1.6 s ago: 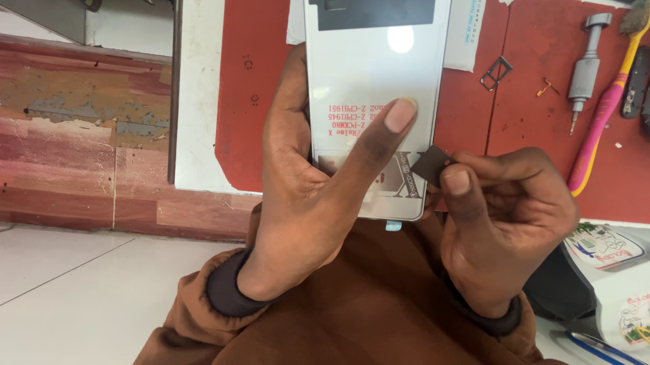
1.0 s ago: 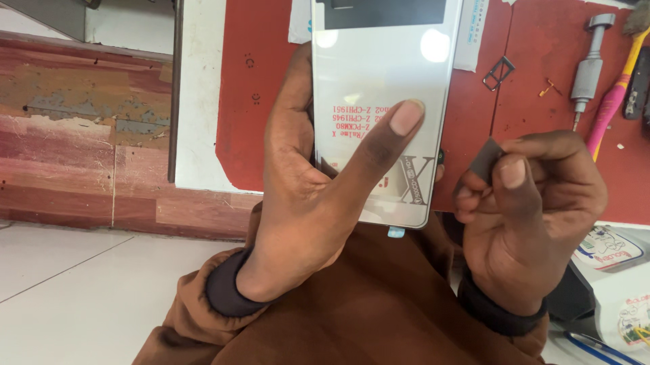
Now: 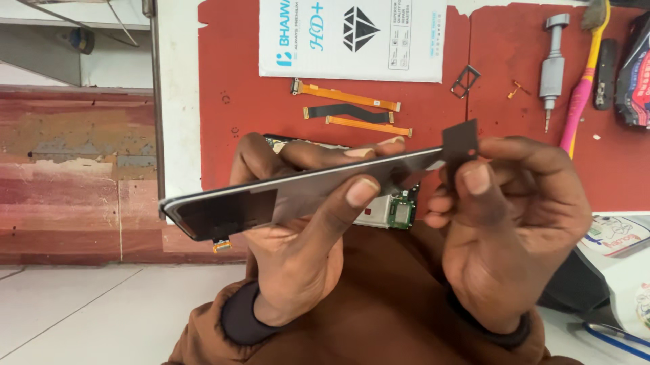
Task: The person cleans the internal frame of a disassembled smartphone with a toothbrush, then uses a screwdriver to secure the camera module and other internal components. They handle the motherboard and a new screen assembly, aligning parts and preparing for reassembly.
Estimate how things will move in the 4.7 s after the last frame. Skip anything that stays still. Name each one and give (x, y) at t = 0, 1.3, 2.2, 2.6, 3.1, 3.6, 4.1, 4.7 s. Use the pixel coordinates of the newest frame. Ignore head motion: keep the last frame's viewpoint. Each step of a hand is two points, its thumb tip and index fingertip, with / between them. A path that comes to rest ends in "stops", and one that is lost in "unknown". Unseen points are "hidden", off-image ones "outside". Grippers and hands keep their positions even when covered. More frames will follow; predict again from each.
replacement phone screen assembly: (310, 193) (338, 208) (321, 172) (346, 189) (407, 184) (337, 205) (284, 179) (280, 168)
small black pry card: (461, 145) (453, 161) (484, 158) stops
left hand: (363, 184)/(306, 184) (383, 199)/(322, 201) (357, 220)/(290, 81) (393, 239)/(322, 115) (333, 207)/(200, 125) (328, 191)/(343, 212) (252, 227)/(309, 188) (268, 194)/(296, 194)
right hand: (477, 170)/(482, 158) (469, 190)/(483, 192) (509, 151)/(523, 141) (433, 190)/(435, 143) (462, 260)/(472, 259) (409, 260)/(424, 253) (393, 219)/(458, 218) (362, 199)/(362, 200)

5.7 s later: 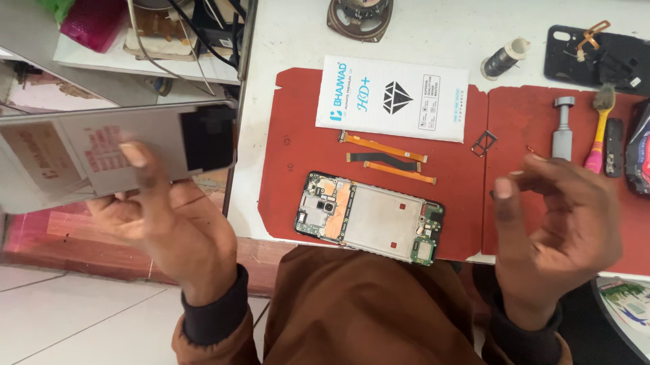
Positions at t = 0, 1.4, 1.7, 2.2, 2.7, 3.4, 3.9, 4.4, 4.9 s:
replacement phone screen assembly: (114, 154) (218, 126) (217, 127) (221, 124) (221, 125) (215, 124) stops
left hand: (135, 164)/(103, 161) (212, 140)/(190, 116) (196, 142)/(193, 119) (193, 140)/(194, 119) (200, 142)/(196, 123) (196, 140)/(193, 122) (201, 140)/(195, 121) (202, 136)/(192, 115) (202, 138)/(194, 122)
right hand: (505, 178)/(530, 166) (457, 177)/(471, 163) (454, 176)/(469, 164) (458, 175)/(469, 163) (456, 174)/(469, 167) (416, 228)/(444, 173) (394, 257)/(409, 191) (360, 281)/(363, 212) (334, 274)/(325, 221)

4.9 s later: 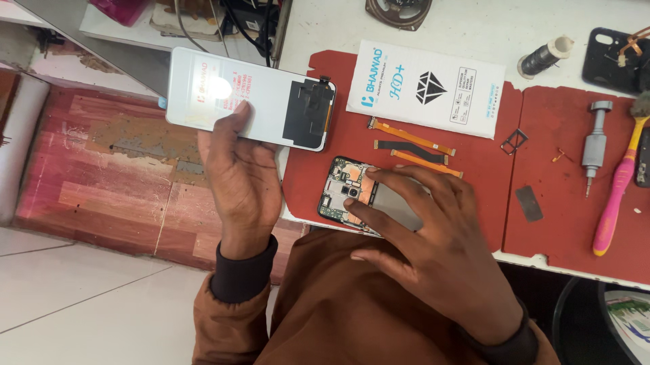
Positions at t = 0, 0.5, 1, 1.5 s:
replacement phone screen assembly: (250, 99) (251, 100) (249, 99) (112, 87)
left hand: (235, 113)/(227, 96) (236, 113)/(228, 96) (237, 112)/(228, 94) (102, 96)/(86, 80)
right hand: (355, 260)/(352, 206) (353, 246)/(352, 201) (355, 244)/(347, 203) (364, 251)/(357, 207)

